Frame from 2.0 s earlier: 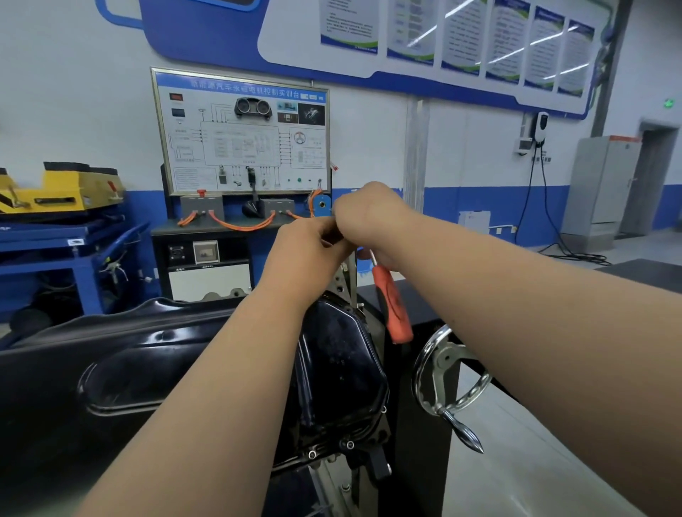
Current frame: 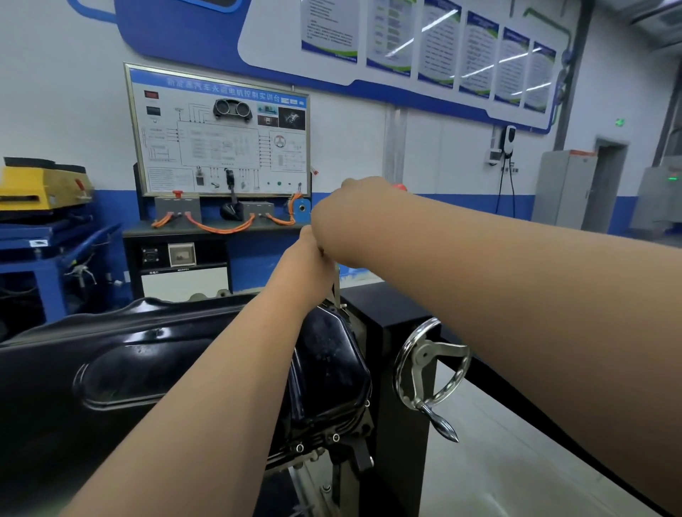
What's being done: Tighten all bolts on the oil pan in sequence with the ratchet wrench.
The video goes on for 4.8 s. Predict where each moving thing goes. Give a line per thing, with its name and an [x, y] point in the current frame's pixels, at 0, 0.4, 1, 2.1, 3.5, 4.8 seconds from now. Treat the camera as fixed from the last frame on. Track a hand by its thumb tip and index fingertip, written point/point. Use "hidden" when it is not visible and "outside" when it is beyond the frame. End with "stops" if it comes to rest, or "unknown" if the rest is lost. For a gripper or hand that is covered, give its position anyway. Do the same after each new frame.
red-handled ratchet wrench: hidden [380, 283] [334, 248] [332, 240] [336, 242] [352, 294]

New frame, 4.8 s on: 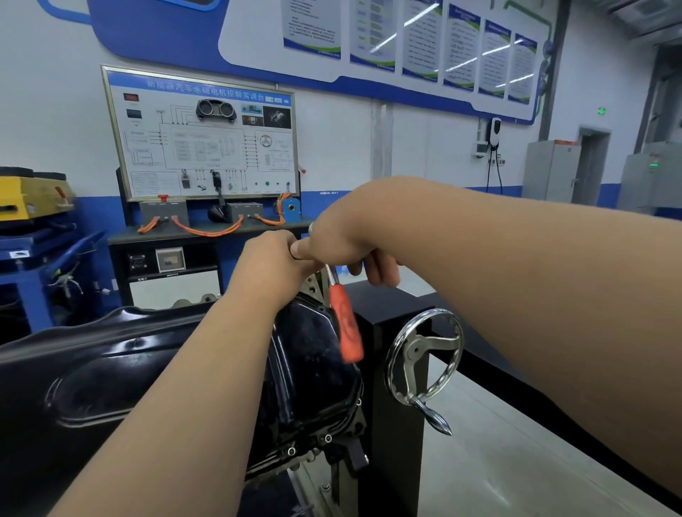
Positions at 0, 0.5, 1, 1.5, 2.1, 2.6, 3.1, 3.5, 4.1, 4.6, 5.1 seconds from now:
red-handled ratchet wrench: [338, 293] [319, 247] [326, 239] [327, 289] [334, 289] [320, 294] [393, 269] [327, 233] [328, 226] [323, 232] [368, 286]
left hand: [313, 258]/[298, 262] [327, 260]/[318, 265] [328, 257]/[323, 264] [295, 248]/[295, 262] [320, 249]/[319, 261] [325, 258]/[307, 260] [331, 259]/[318, 259] [331, 247]/[330, 256] [321, 246]/[329, 250] [326, 249]/[322, 251] [329, 255]/[324, 258]

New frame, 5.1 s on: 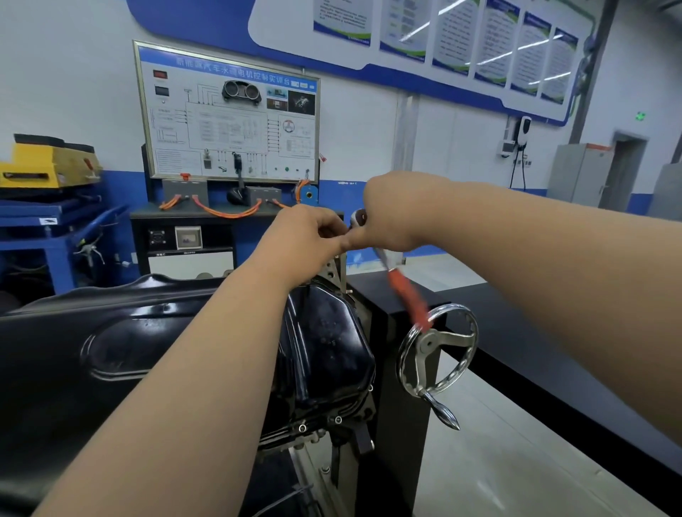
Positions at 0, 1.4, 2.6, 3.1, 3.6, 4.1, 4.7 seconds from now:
red-handled ratchet wrench: [392, 273] [391, 269] [366, 274] [337, 215] [344, 216] [349, 209] [357, 217]
left hand: [354, 238]/[349, 242] [353, 231]/[347, 254] [346, 232]/[354, 247] [340, 229]/[345, 249] [346, 229]/[351, 248] [340, 226]/[339, 243] [354, 243]/[337, 240]
right hand: [338, 229]/[382, 222] [337, 223]/[382, 221] [325, 209]/[375, 218] [337, 207]/[337, 197] [345, 205]/[345, 200] [336, 215]/[372, 215] [351, 226]/[366, 206]

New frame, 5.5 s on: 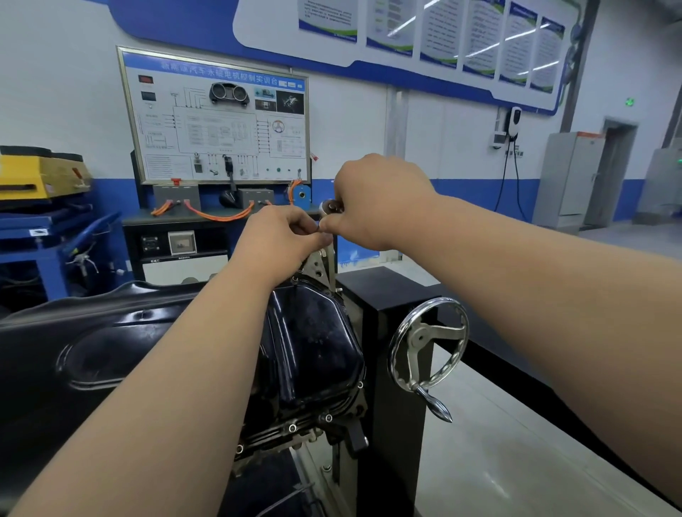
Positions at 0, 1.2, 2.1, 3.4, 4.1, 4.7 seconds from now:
red-handled ratchet wrench: [331, 208] [429, 309] [494, 397] [412, 366] [450, 367] [457, 365]
left hand: [332, 237]/[319, 238] [417, 337]/[425, 349] [415, 353]/[419, 364] [399, 379]/[392, 384] [413, 358]/[437, 368] [420, 363]/[441, 375]
right hand: [323, 209]/[355, 206] [411, 313]/[450, 314] [414, 327]/[465, 337] [426, 362]/[408, 347] [449, 368]/[430, 356] [445, 378]/[441, 345]

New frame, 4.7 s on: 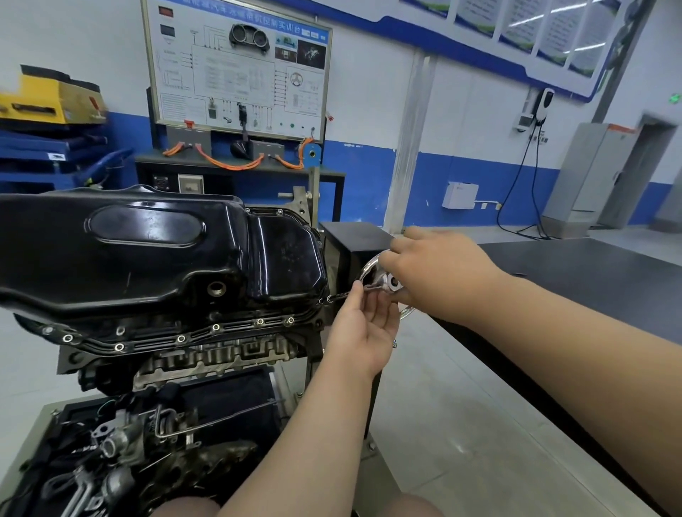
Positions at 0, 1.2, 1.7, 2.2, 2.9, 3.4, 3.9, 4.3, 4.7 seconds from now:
red-handled ratchet wrench: [390, 280] [385, 275] [381, 278] [378, 276] [347, 330] [379, 271] [374, 273] [384, 285] [385, 344]
left hand: [365, 280]/[377, 288] [360, 274]/[376, 285] [356, 279]/[370, 284] [354, 272]/[366, 281] [356, 278]/[373, 277] [354, 268]/[371, 271] [355, 276]/[373, 281] [366, 281]/[378, 289] [361, 287]/[374, 287]
right hand: [375, 284]/[379, 262] [377, 276]/[375, 262] [371, 274]/[374, 264] [360, 279]/[378, 269] [347, 277]/[389, 296] [358, 269]/[383, 277] [364, 272]/[378, 272] [386, 280]/[386, 280] [355, 288]/[394, 306]

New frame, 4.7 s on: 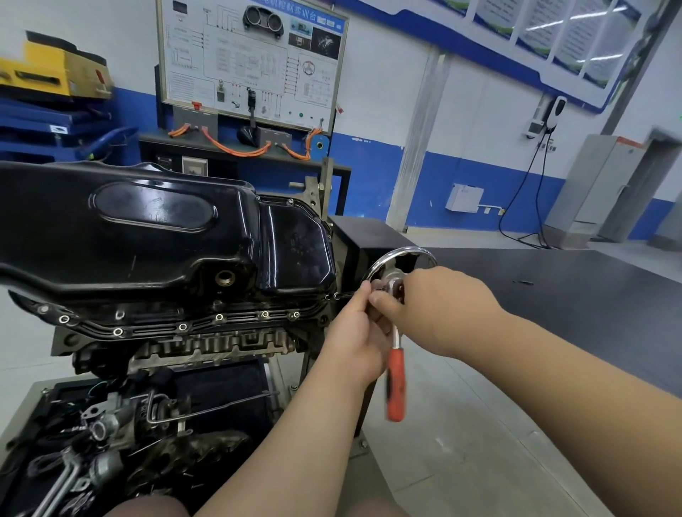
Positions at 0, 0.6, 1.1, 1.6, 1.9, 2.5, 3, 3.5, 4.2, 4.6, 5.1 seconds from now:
red-handled ratchet wrench: [396, 346] [394, 347] [386, 344] [390, 350] [384, 292] [373, 288] [374, 338] [414, 340] [368, 297] [448, 260] [378, 289]
right hand: [370, 287]/[410, 308] [366, 289]/[403, 311] [370, 284]/[399, 313] [367, 289]/[402, 315] [393, 293]/[384, 279] [391, 301]/[364, 266] [376, 273]/[373, 298] [369, 274]/[361, 273] [370, 269]/[373, 285] [368, 286]/[378, 287] [363, 272]/[368, 273]

